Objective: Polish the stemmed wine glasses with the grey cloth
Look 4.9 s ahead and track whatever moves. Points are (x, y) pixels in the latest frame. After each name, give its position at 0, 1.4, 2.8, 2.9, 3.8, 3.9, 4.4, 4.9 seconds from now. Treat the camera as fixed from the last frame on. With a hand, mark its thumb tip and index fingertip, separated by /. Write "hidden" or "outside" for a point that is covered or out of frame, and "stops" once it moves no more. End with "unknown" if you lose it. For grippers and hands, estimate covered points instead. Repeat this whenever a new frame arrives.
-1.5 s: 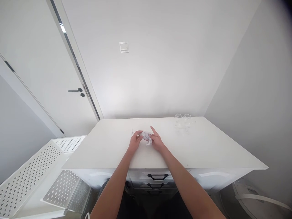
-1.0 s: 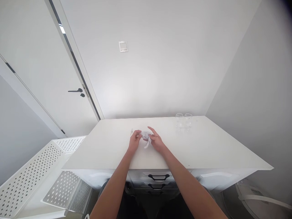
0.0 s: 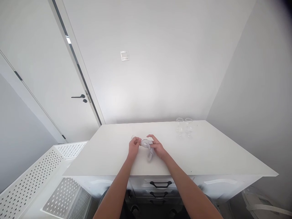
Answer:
grey cloth: (149, 148) (157, 139) (156, 142) (154, 142) (151, 149) (147, 148) (148, 148) (150, 136)
clear stemmed wine glass: (143, 142) (146, 136) (150, 142) (149, 142) (132, 133) (131, 132) (129, 132) (133, 133)
left hand: (141, 139)/(141, 142) (144, 141)/(143, 147) (148, 147)/(147, 151) (148, 147)/(147, 151) (142, 139)/(137, 142) (140, 138)/(136, 142) (137, 137)/(135, 142) (136, 137)/(139, 141)
right hand: (150, 147)/(147, 138) (162, 134)/(162, 133) (145, 142)/(148, 144) (144, 138)/(146, 142) (148, 143)/(146, 139) (147, 143)/(147, 142) (150, 138)/(153, 141) (156, 134)/(155, 130)

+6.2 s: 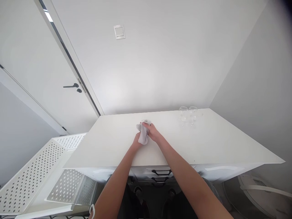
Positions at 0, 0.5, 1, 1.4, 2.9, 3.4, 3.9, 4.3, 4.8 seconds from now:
grey cloth: (144, 132) (149, 138) (140, 140) (141, 136) (156, 127) (146, 132) (148, 130) (154, 132) (150, 134)
clear stemmed wine glass: (142, 130) (142, 131) (135, 132) (134, 132) hidden (137, 132) (138, 131) (138, 131) (144, 130)
left hand: (148, 137)/(145, 137) (137, 128)/(139, 126) (136, 127)/(137, 129) (134, 126)/(136, 130) unknown
right hand: (141, 125)/(141, 125) (145, 131)/(146, 133) (140, 138)/(141, 138) (144, 135)/(143, 136) (156, 122)/(154, 123) (145, 133)/(146, 132) (146, 133)/(146, 133) (156, 129)/(155, 128) (149, 135)/(147, 135)

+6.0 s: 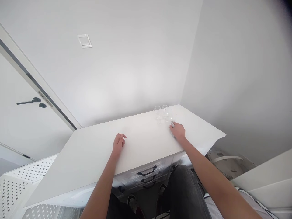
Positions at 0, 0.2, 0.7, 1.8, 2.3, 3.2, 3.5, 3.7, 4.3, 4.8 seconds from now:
grey cloth: (172, 125) (173, 126) (148, 137) (168, 139) hidden hidden hidden hidden hidden hidden
clear stemmed wine glass: (172, 118) (173, 118) (175, 119) (175, 119) (175, 119) (171, 117) (170, 117) (165, 119) (123, 139) (96, 148)
clear stemmed wine glass: (165, 109) (165, 109) (165, 109) (165, 109) (165, 109) (165, 108) (164, 109) (160, 111) (126, 130) (115, 134)
clear stemmed wine glass: (167, 114) (167, 114) (167, 114) (167, 114) (167, 114) (168, 113) (167, 113) (163, 115) (127, 135) (108, 140)
clear stemmed wine glass: (159, 116) (159, 116) (159, 116) (159, 116) (159, 116) (159, 116) (157, 118) (149, 123) (112, 139) (88, 147)
clear stemmed wine glass: (157, 111) (157, 111) (157, 111) (157, 111) (157, 111) (158, 110) (154, 112) (145, 117) (103, 137) (77, 149)
left hand: (122, 135)/(126, 139) (125, 136)/(120, 145) (131, 140)/(128, 149) (133, 139)/(132, 141) (157, 127)/(155, 122) (161, 122)/(160, 120) (158, 124)/(156, 123) (151, 129)/(149, 129) (115, 145)/(112, 143) (92, 154)/(89, 152)
right hand: (171, 125)/(172, 127) (170, 127)/(175, 126) (148, 137)/(150, 139) (168, 139)/(170, 142) (173, 130)/(175, 124) (169, 125)/(165, 120) (168, 125)/(164, 121) (163, 128)/(159, 123) (125, 147)/(125, 141) (102, 153)/(109, 145)

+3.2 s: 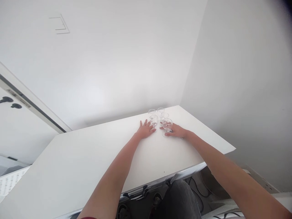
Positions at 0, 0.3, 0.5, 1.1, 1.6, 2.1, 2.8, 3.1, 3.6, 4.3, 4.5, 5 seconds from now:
grey cloth: hidden hidden hidden hidden hidden hidden (128, 145) (138, 143) (133, 139) (129, 141) (125, 146) (126, 147)
clear stemmed wine glass: (167, 125) (165, 125) (159, 128) (102, 156) (62, 170) (48, 171) (53, 172) stops
clear stemmed wine glass: (161, 113) (160, 113) (155, 116) (111, 141) (95, 146) (89, 148) (87, 151) (87, 151) (88, 150) (116, 142) (116, 142) (118, 144)
clear stemmed wine glass: (164, 118) (163, 118) (158, 121) (111, 147) (84, 155) (75, 156) stops
clear stemmed wine glass: (154, 121) (150, 124) (140, 131) (92, 152) (60, 164) (45, 170) (35, 180) stops
clear stemmed wine glass: (152, 114) (147, 117) (136, 124) (81, 150) (45, 167) (30, 174) (24, 176) stops
left hand: (156, 129)/(155, 126) (152, 132)/(150, 130) (142, 139)/(141, 136) (96, 159)/(95, 155) (66, 172)/(65, 168) (55, 177)/(51, 175) (45, 204)/(48, 194) (89, 171)/(91, 162) (91, 151)/(95, 146) (119, 143)/(116, 137) (120, 143)/(118, 136) (123, 145)/(121, 140)
right hand: (165, 134)/(160, 127) (163, 135)/(159, 128) (158, 138)/(153, 131) (107, 163)/(110, 153) (76, 173)/(90, 160) (64, 175)/(82, 159) (123, 145)/(127, 143) (145, 131)/(143, 132) (140, 136)/(142, 133) (130, 138)/(132, 136) (124, 149)/(126, 132) (130, 150)/(125, 133)

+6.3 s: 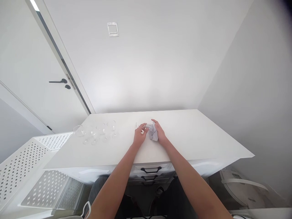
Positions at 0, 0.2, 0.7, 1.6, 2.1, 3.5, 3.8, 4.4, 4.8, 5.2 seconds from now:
grey cloth: (153, 132) (152, 131) (151, 132) (154, 131) (157, 130) (150, 122) (154, 126) (152, 117) (151, 124) (154, 127)
clear stemmed wine glass: (146, 127) (143, 127) (145, 127) (146, 126) (148, 125) (148, 127) (151, 126) (147, 126) (151, 127) (153, 127)
left hand: (148, 128)/(147, 125) (143, 126)/(143, 124) (146, 127)/(144, 125) (146, 127)/(144, 124) (149, 129)/(148, 124) (149, 133)/(147, 135) (151, 132)/(148, 136) (148, 133)/(147, 135) (151, 134)/(149, 138) (150, 133)/(149, 137)
right hand: (155, 123)/(151, 120) (156, 123)/(151, 123) (153, 124)/(151, 122) (157, 123)/(152, 119) (157, 124)/(158, 120) (148, 129)/(144, 128) (150, 121)/(151, 123) (147, 125)/(144, 119) (149, 123)/(153, 125) (159, 120)/(153, 122)

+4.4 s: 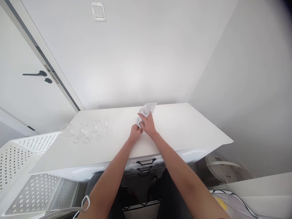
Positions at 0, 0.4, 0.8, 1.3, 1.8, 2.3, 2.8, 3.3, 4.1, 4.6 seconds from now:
grey cloth: (146, 112) (145, 119) (148, 122) (139, 121) (139, 126) (137, 128) (155, 117) (139, 124) (141, 125) (144, 125)
clear stemmed wine glass: (141, 122) (145, 122) (147, 122) (139, 118) (136, 120) (134, 122) (136, 122) (132, 119) (132, 121) (135, 120)
left hand: (142, 128)/(141, 130) (146, 129)/(143, 133) (145, 128)/(143, 132) (140, 127)/(141, 125) (133, 120)/(133, 116) (131, 119)/(135, 118) (133, 120)/(135, 117) (130, 119)/(131, 116) (133, 119)/(133, 117) (138, 122)/(133, 117)
right hand: (141, 120)/(138, 115) (143, 118)/(147, 120) (152, 115)/(147, 117) (139, 120)/(138, 119) (140, 120)/(138, 124) (137, 124)/(137, 126) (152, 120)/(153, 122) (138, 124)/(138, 121) (144, 118)/(145, 120) (145, 117)/(143, 119)

